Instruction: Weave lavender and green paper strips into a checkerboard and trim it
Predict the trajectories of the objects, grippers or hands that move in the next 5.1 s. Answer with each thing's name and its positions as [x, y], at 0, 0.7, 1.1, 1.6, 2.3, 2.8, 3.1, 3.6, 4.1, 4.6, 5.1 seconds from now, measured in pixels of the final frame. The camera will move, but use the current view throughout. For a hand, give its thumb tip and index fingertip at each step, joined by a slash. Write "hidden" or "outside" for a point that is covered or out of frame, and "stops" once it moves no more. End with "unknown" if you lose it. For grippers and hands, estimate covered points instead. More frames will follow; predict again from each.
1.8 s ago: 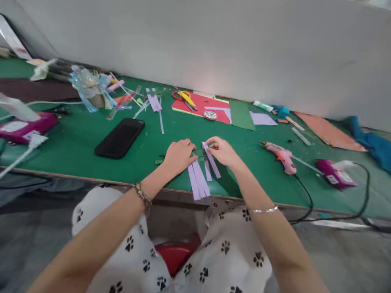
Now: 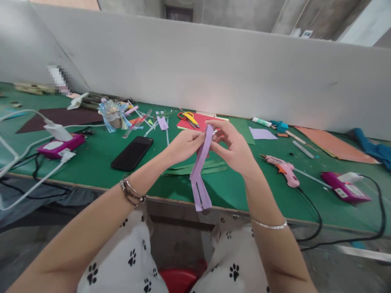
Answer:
long folded lavender paper strip: [203, 151] [237, 169] [214, 171] [207, 176] [203, 173] [190, 165] [190, 162] [197, 161] [198, 158] [195, 162] [197, 165]
left hand: [210, 132]/[208, 152] [185, 160]/[185, 160] [168, 166]/[170, 167] [171, 163]/[171, 167] [179, 156]/[178, 159] [187, 150]/[187, 153] [176, 150]/[179, 150] [197, 151]/[195, 154] [197, 151]/[196, 152] [192, 151]/[193, 150] [174, 170]/[176, 166]
right hand: [208, 142]/[204, 122] [216, 145]/[213, 151] [209, 162]/[210, 164] [201, 161]/[202, 163] [198, 161]/[196, 161] [190, 164]/[187, 161] [189, 161]/[187, 162] [194, 156]/[195, 158] [208, 182]/[203, 177] [207, 190]/[194, 179] [206, 189]/[196, 178]

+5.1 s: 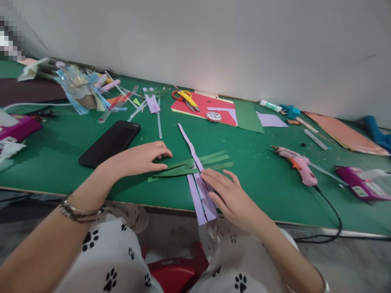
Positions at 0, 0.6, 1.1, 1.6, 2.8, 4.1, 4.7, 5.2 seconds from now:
long folded lavender paper strip: [197, 161] [197, 161] [200, 166] [200, 166] [199, 166] [200, 166] [201, 167] [201, 169]
left hand: [167, 167]/[169, 160] [166, 168]/[160, 172] [188, 146]/[186, 148] [193, 155]/[200, 142] [200, 158]/[195, 158] [196, 157]/[202, 153] [196, 159]/[202, 163] [199, 165]/[197, 166]
right hand: [209, 192]/[196, 178] [205, 195]/[196, 183] [211, 165]/[207, 149] [206, 150]/[207, 154] [209, 150]/[212, 156] [223, 161]/[216, 165] [221, 162]/[209, 165] [219, 166]/[215, 174]

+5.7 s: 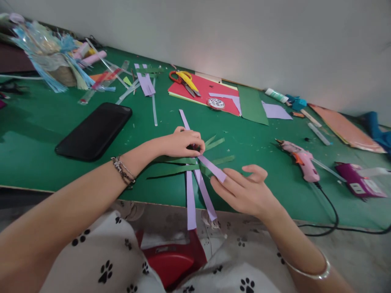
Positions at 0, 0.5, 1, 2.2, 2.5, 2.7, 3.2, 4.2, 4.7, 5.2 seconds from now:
long folded lavender paper strip: [203, 160] [202, 158] [183, 123] [203, 166] stops
left hand: [200, 154]/[197, 157] [200, 154]/[198, 157] [200, 153]/[198, 156] [202, 159]/[199, 156] [201, 158]/[203, 150] [198, 152]/[202, 151] [199, 150]/[205, 148] [194, 149]/[205, 145] [198, 150]/[202, 151] [196, 152]/[202, 154]
right hand: [221, 180]/[215, 184] [209, 192]/[205, 183] [201, 179]/[199, 180] [200, 188]/[197, 163] [207, 185]/[200, 166] [207, 190]/[201, 167] [207, 182]/[201, 161] [206, 180]/[202, 161] [212, 169]/[206, 163] [207, 173]/[202, 166]

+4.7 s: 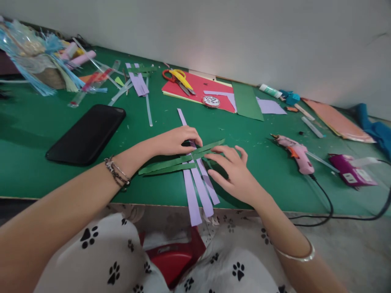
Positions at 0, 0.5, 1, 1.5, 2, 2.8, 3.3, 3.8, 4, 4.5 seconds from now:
long folded lavender paper strip: [200, 164] [199, 164] [199, 164] [199, 164] [199, 164] [199, 164] [197, 157] [194, 150] stops
left hand: [195, 149]/[199, 149] [192, 150]/[198, 152] [192, 151]/[199, 153] [195, 153]/[198, 153] [196, 153]/[198, 151] [195, 152]/[198, 151] [188, 137]/[187, 122] [190, 126]/[184, 118] [188, 124]/[185, 123] [194, 135]/[192, 139]
right hand: [210, 167]/[203, 161] [204, 171]/[200, 165] [203, 171]/[196, 166] [213, 160]/[208, 158] [210, 161]/[204, 156] [211, 164]/[205, 160] [211, 164]/[204, 159] [210, 164]/[204, 159] [211, 164]/[203, 159] [214, 170]/[206, 164]

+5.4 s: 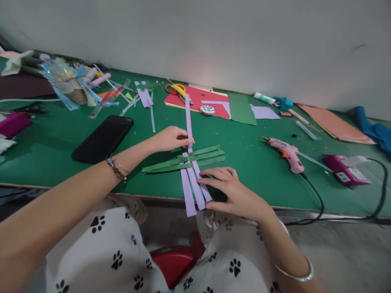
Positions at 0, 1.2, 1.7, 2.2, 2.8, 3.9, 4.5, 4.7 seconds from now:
long folded lavender paper strip: [191, 151] [193, 149] [195, 151] [192, 149] [199, 151] [199, 175] stops
left hand: [193, 142]/[190, 149] [195, 149]/[189, 151] [194, 153]/[190, 153] [191, 150]/[194, 149] [186, 150]/[196, 154] [181, 162]/[185, 154] [152, 172]/[148, 172] [152, 171]/[149, 171]
right hand: [203, 207]/[195, 185] [204, 203]/[196, 185] [204, 205]/[195, 185] [204, 204]/[196, 185] [212, 156]/[218, 130] [204, 180]/[195, 177] [201, 183]/[194, 180] [201, 184]/[194, 181]

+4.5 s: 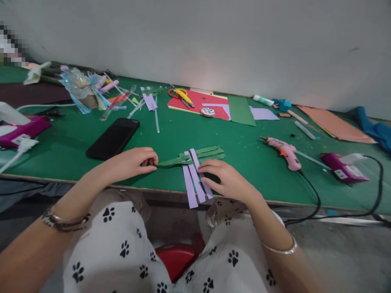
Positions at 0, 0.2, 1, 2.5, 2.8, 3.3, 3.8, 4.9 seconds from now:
long folded lavender paper strip: [199, 170] [199, 170] [201, 173] [200, 173] [200, 173] [200, 173] [200, 173] [196, 161]
left hand: [157, 167]/[153, 168] [157, 167]/[154, 167] [182, 151]/[185, 146] [190, 156]/[197, 144] [184, 156]/[187, 145] [165, 168]/[163, 165] [168, 160]/[168, 154] [205, 190]/[201, 176]
right hand: [202, 178]/[195, 176] [202, 178]/[195, 176] [211, 152]/[204, 144] [209, 148]/[208, 152] stops

